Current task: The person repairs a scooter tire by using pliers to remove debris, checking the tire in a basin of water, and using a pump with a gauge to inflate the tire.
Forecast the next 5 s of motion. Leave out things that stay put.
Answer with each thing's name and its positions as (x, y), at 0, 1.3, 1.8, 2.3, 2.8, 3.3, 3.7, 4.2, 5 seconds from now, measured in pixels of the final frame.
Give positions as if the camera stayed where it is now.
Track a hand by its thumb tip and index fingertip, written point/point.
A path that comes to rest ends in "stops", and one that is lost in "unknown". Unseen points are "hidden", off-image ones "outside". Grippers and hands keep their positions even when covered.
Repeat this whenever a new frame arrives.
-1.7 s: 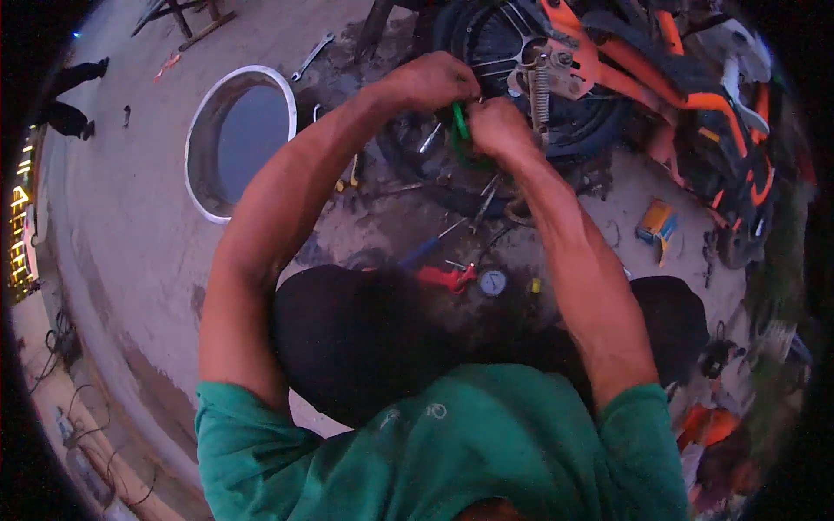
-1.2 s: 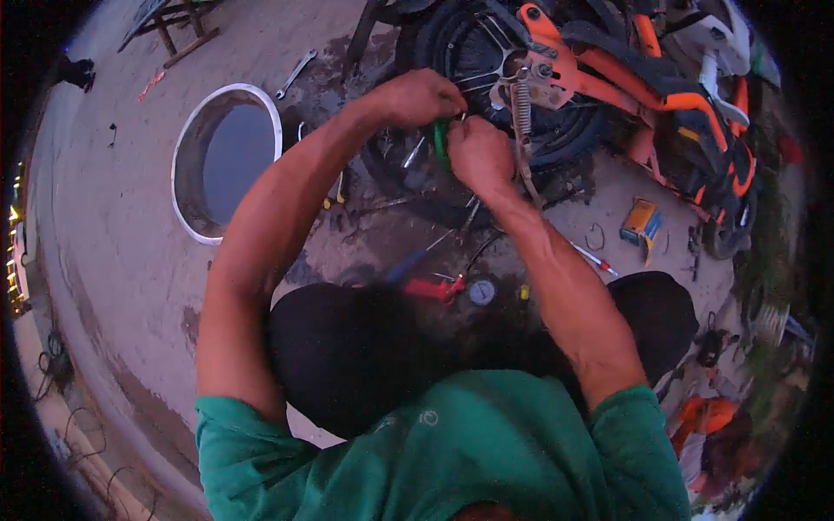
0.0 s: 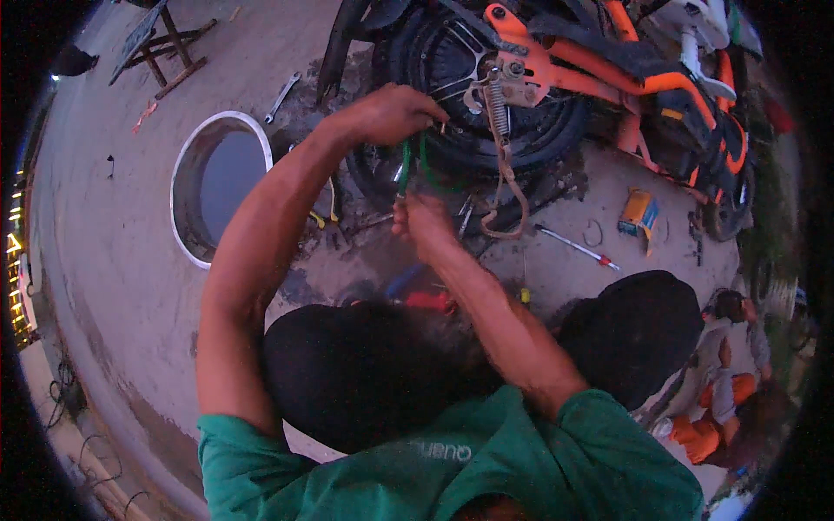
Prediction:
green hose: (408, 156) (344, 201) (361, 202) (351, 204) (374, 190) (365, 190) (366, 196) (368, 197) (372, 200)
tiny valve core: hidden (420, 247) (429, 218) (440, 185) (452, 149) (453, 137) (451, 130) hidden hidden
left hand: (427, 123)/(445, 118) (355, 212)/(357, 224) (372, 217)/(371, 224) (363, 218)/(363, 224) (388, 205)/(388, 210) (380, 204)/(381, 209) (381, 211)/(381, 215) stops
right hand: (403, 190)/(395, 205) (416, 230)/(419, 235) (407, 243)/(416, 243) (408, 243)/(416, 242) (445, 157)/(454, 155) (452, 145)/(462, 144) (447, 136)/(459, 136) (446, 147)/(463, 142) (432, 247)/(446, 245)

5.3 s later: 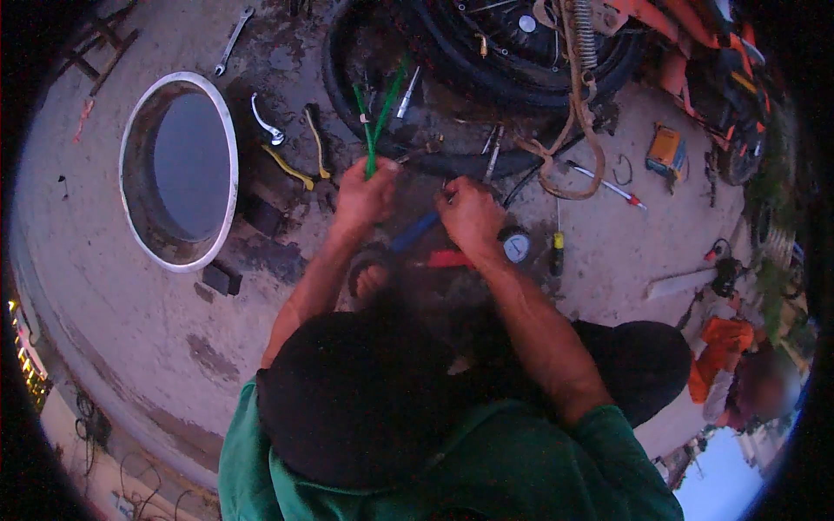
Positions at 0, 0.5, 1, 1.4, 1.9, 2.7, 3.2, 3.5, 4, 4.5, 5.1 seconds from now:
green hose: (371, 150) (399, 155) (378, 134) (381, 86) (374, 104) (370, 111) (368, 115) stops
small metal valve core tool: (446, 193) (431, 193) (423, 183) (479, 111) (482, 83) stops
left hand: (390, 165)/(389, 171) (414, 184)/(414, 180) (408, 162)/(411, 165) (417, 108)/(426, 112) (408, 122)/(416, 126) (400, 129)/(409, 131) (397, 130)/(406, 133) stops
right hand: (441, 197)/(454, 191) (430, 201)/(441, 191) (424, 199)/(432, 188) (466, 131)/(473, 135) (475, 97)/(482, 104) (471, 94)/(479, 103) (473, 92)/(481, 100) (475, 93)/(481, 100) (475, 94)/(479, 104) (475, 90)/(479, 99) (485, 93)/(479, 100)

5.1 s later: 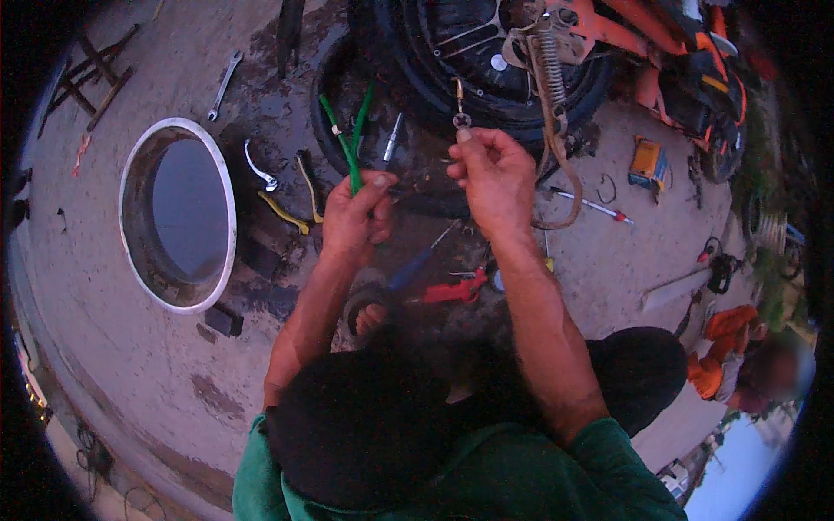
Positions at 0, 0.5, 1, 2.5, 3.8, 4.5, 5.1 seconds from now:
green hose: (353, 164) (353, 166) (352, 165) (350, 158) (415, 94) (421, 87) (416, 85)
left hand: (379, 179)/(391, 179) (379, 180)/(389, 180) (380, 181)/(387, 182) (380, 174)/(388, 174) (442, 113)/(435, 114) (444, 110)/(443, 117) (442, 106)/(437, 109)

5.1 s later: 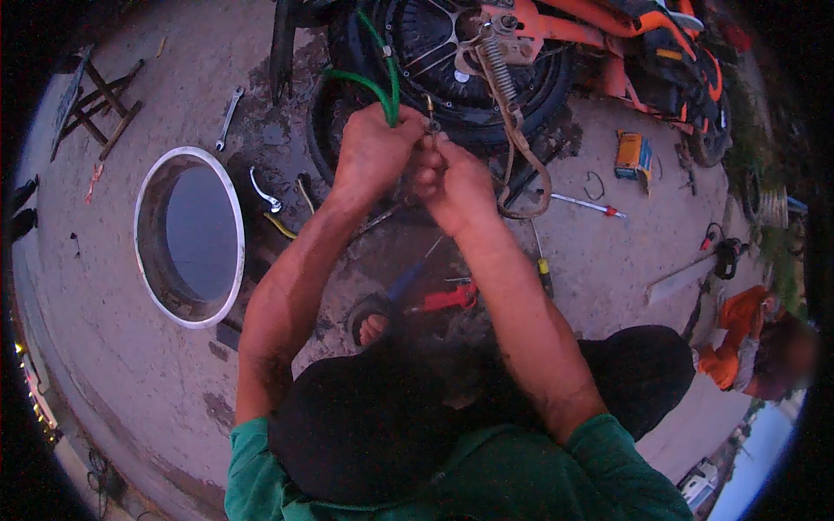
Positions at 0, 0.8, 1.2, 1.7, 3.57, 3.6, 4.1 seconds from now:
green hose: (392, 104) (399, 99) (403, 99) (403, 96) (410, 73) stops
left hand: (416, 120)/(414, 124) (423, 119)/(418, 126) (421, 120)/(412, 126) (428, 118)/(420, 125) (421, 103)/(402, 111) (421, 104)/(402, 112) (421, 103)/(395, 112)

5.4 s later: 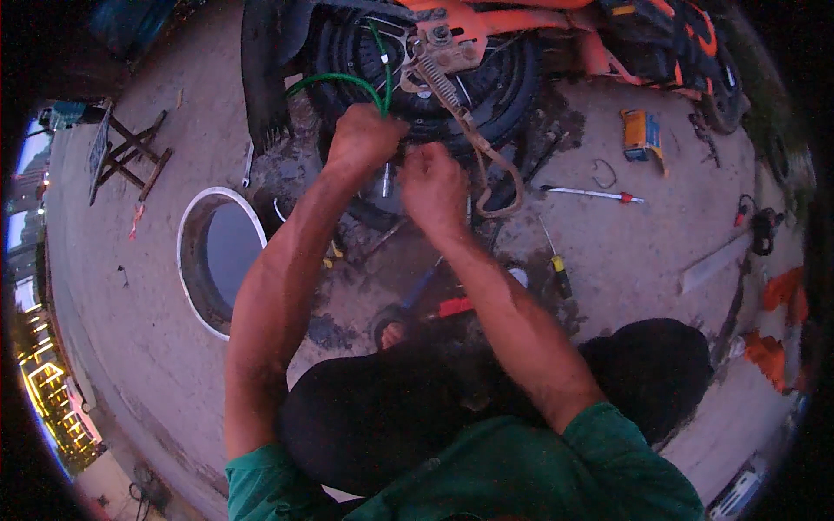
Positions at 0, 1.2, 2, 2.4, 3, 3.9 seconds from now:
right hand: (410, 150)/(416, 158) (401, 153)/(411, 165) (402, 146)/(417, 159) (405, 137)/(390, 158) (405, 151)/(421, 159) (408, 145)/(394, 162)

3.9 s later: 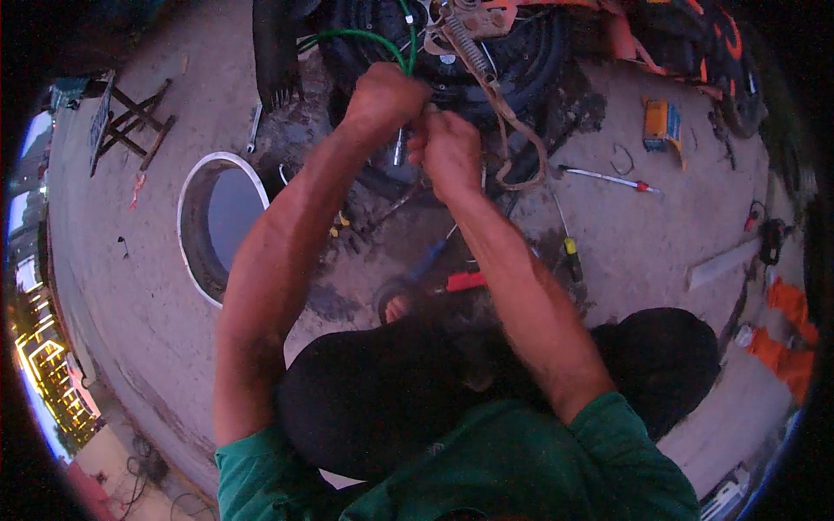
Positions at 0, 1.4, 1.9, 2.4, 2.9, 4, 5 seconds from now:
green hose: (407, 59) (388, 243) (420, 239) (378, 235) (468, 210) (452, 213) (425, 263)
small metal valve core tool: (430, 109) (483, 217) hidden hidden hidden hidden hidden
red tire inflator with gauge: (467, 280) (467, 280) (467, 280) (467, 280) (467, 280) (467, 280) (492, 331)
left hand: (417, 98)/(404, 104) (406, 275)/(400, 287) (437, 271)/(431, 272) (401, 243)/(408, 257) (473, 258)/(464, 257) (459, 283)/(449, 268) (444, 283)/(444, 296)
right hand: (429, 110)/(413, 127) (454, 258)/(473, 262) (426, 204)/(420, 211) (451, 191)/(436, 203) (471, 220)/(463, 230) (453, 246)/(444, 254) (480, 332)/(480, 324)

